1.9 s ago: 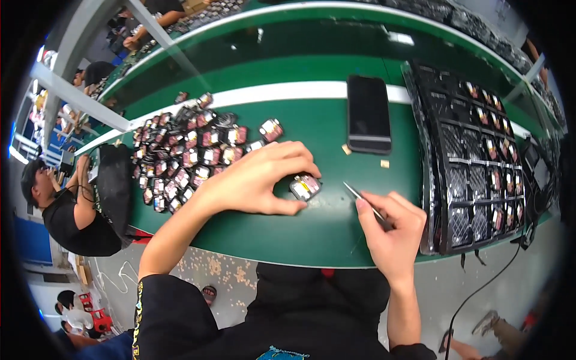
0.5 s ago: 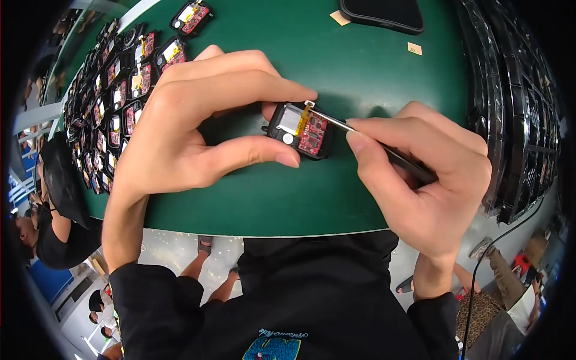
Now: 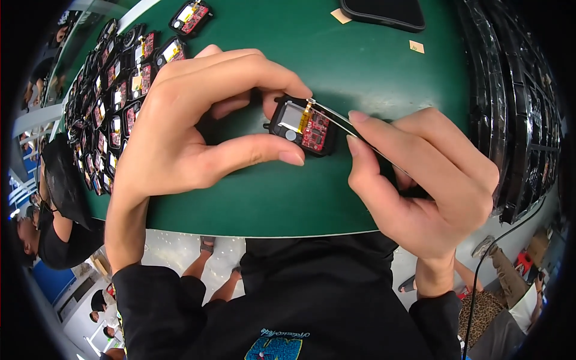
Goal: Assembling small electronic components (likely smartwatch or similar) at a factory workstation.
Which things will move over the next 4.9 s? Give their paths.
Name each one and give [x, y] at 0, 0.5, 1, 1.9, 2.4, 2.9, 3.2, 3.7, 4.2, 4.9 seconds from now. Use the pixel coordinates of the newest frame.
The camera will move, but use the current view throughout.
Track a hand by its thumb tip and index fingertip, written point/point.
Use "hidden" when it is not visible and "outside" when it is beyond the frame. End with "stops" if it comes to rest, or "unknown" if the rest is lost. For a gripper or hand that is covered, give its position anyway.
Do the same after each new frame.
metal tweezers: [364, 140] [376, 153] [371, 155] [359, 128] [353, 120] [366, 135] [372, 134] [401, 124] [386, 138] [375, 140]
black watch case with red circuit board: [302, 126] [295, 139] [293, 143] [264, 139] [538, 119] stops
black watch case with red circuit board: hidden hidden hidden hidden hidden hidden hidden [287, 103] [305, 119] [305, 127]
left hand: [284, 175]/[291, 91] [272, 196]/[283, 99] [281, 198]/[285, 111] [265, 171]/[270, 94] [523, 116]/[540, 103] outside outside [278, 152]/[314, 54] [276, 157]/[300, 89] [284, 178]/[300, 91]
right hand: [368, 142]/[360, 118] [373, 152]/[364, 130] [368, 154]/[355, 133] [350, 130]/[347, 111] [349, 128]/[346, 108] [361, 137]/[357, 117] [362, 133]/[358, 111] [387, 115]/[390, 100] [385, 143]/[385, 117] [369, 142]/[364, 121]

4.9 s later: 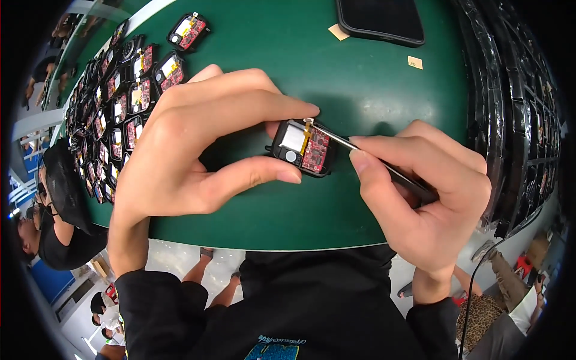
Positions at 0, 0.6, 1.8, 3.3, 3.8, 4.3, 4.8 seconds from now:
metal tweezers: [371, 159] [365, 155] [365, 172] [380, 154] [381, 156] [396, 151] [397, 150]
black watch case with red circuit board: [302, 147] [300, 146] [292, 157] [533, 188] stops
black watch case with red circuit board: [188, 31] [188, 31] [188, 31] [188, 31] [225, 36] [328, 122] [319, 138]
left hand: [282, 195]/[298, 110] [286, 193]/[293, 114] [280, 200]/[288, 130] [450, 52]/[472, 22] [237, 68]/[234, 18] [300, 159]/[328, 71] [293, 171]/[314, 105]
right hand: [365, 160]/[360, 141] [366, 157]/[358, 136] [361, 169]/[351, 155] [368, 153]/[369, 131] [366, 152]/[370, 132] [380, 148]/[388, 126] [391, 151]/[393, 126]

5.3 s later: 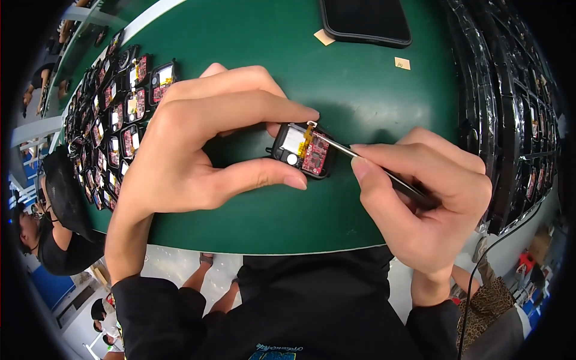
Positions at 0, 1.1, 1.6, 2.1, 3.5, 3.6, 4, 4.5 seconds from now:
metal tweezers: [371, 166] [363, 159] [369, 167] [366, 175] [363, 145] [357, 147] [354, 147] [363, 122]
black watch case with red circuit board: [302, 149] [296, 145] [292, 154] [292, 159] [525, 73] stops
black watch case with red circuit board: [93, 49] [93, 49] [93, 49] [93, 49] [93, 49] [93, 49] outside [255, 92]
left hand: [282, 194]/[298, 114] [281, 191]/[290, 111] [269, 204]/[286, 120] [273, 205]/[286, 134] [501, 41]/[513, 28] unknown
right hand: [367, 166]/[362, 151] [361, 158]/[354, 134] [363, 171]/[353, 150] [360, 175]/[349, 158] [353, 147]/[352, 129] [351, 151]/[350, 132] [350, 155]/[346, 135] [354, 125]/[355, 103]

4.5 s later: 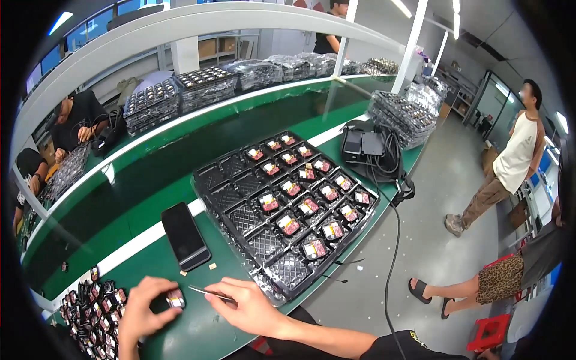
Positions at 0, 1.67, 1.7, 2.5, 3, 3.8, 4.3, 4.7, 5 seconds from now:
metal tweezers: [212, 294] [222, 300] [224, 301] [222, 303] [222, 306] [223, 309] [223, 298] [217, 297] [216, 297]
black watch case with red circuit board: [176, 299] [191, 313] [191, 313] [192, 310] [192, 313] [192, 315] [195, 311] [171, 286] [240, 179]
left hand: [179, 315]/[173, 287] [201, 327]/[193, 302] [201, 327]/[193, 302] [200, 327]/[189, 299] [198, 332]/[188, 302] [199, 332]/[194, 308] [202, 325]/[195, 301] [177, 301]/[168, 273] [240, 191]/[244, 171]
right hand: [209, 297]/[206, 289] [223, 303]/[216, 297] [225, 304]/[218, 297] [223, 305]/[212, 297] [222, 307]/[210, 300] [220, 310]/[213, 304] [218, 299]/[214, 292] [210, 298]/[206, 291] [210, 298]/[207, 292]

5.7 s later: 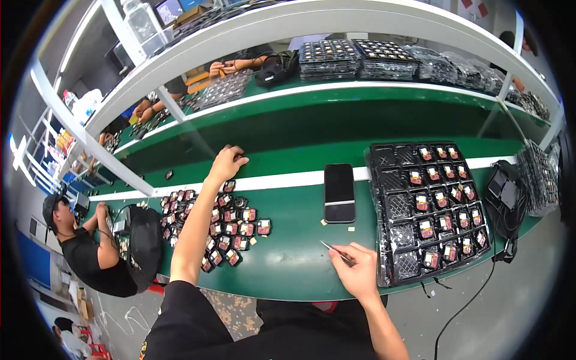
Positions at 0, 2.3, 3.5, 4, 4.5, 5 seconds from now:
metal tweezers: [337, 253] [322, 254] [326, 261] [326, 262] [331, 253] [320, 249]
black watch case with red circuit board: [237, 157] [301, 249] [300, 255] [300, 256] [301, 253] [296, 230]
left hand: [245, 162]/[240, 152] [298, 265]/[304, 242] [293, 269]/[299, 248] [295, 270]/[300, 249] [298, 265]/[304, 246] [296, 239]/[295, 220]
right hand: [333, 251]/[333, 244] [327, 256]/[321, 246] [325, 261]/[319, 253] [323, 263]/[319, 256] [327, 251]/[327, 244] [317, 250]/[317, 242]

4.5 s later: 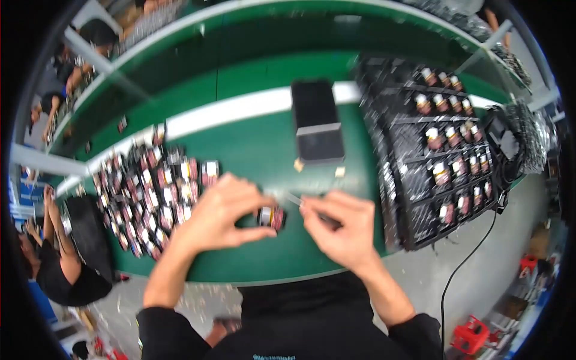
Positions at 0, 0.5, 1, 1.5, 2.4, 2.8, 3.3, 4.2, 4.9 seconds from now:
metal tweezers: [314, 211] [297, 207] [300, 207] [310, 205] [320, 199] [318, 204] [312, 214] [310, 215] [311, 218]
black watch case with red circuit board: [271, 217] [258, 188] [401, 75] [411, 77] [411, 77] [411, 77] hidden hidden hidden
black watch case with red circuit board: [122, 124] [122, 124] [122, 124] [122, 124] [235, 220] [247, 208] [265, 213] [268, 212] [269, 217]
left hand: [270, 231]/[273, 204] [260, 198]/[255, 171] [405, 88]/[403, 66] [230, 77]/[230, 60] [273, 220]/[281, 165] [264, 207]/[268, 177] [269, 226]/[279, 193] [266, 229]/[272, 192] [265, 237]/[270, 202]
right hand: [308, 209]/[306, 199] [293, 208]/[292, 197] [296, 208]/[295, 197] [305, 205]/[304, 195] [315, 198]/[316, 189] [311, 202]/[312, 192] [307, 213]/[306, 208] [309, 213]/[300, 204] [307, 217]/[300, 211]

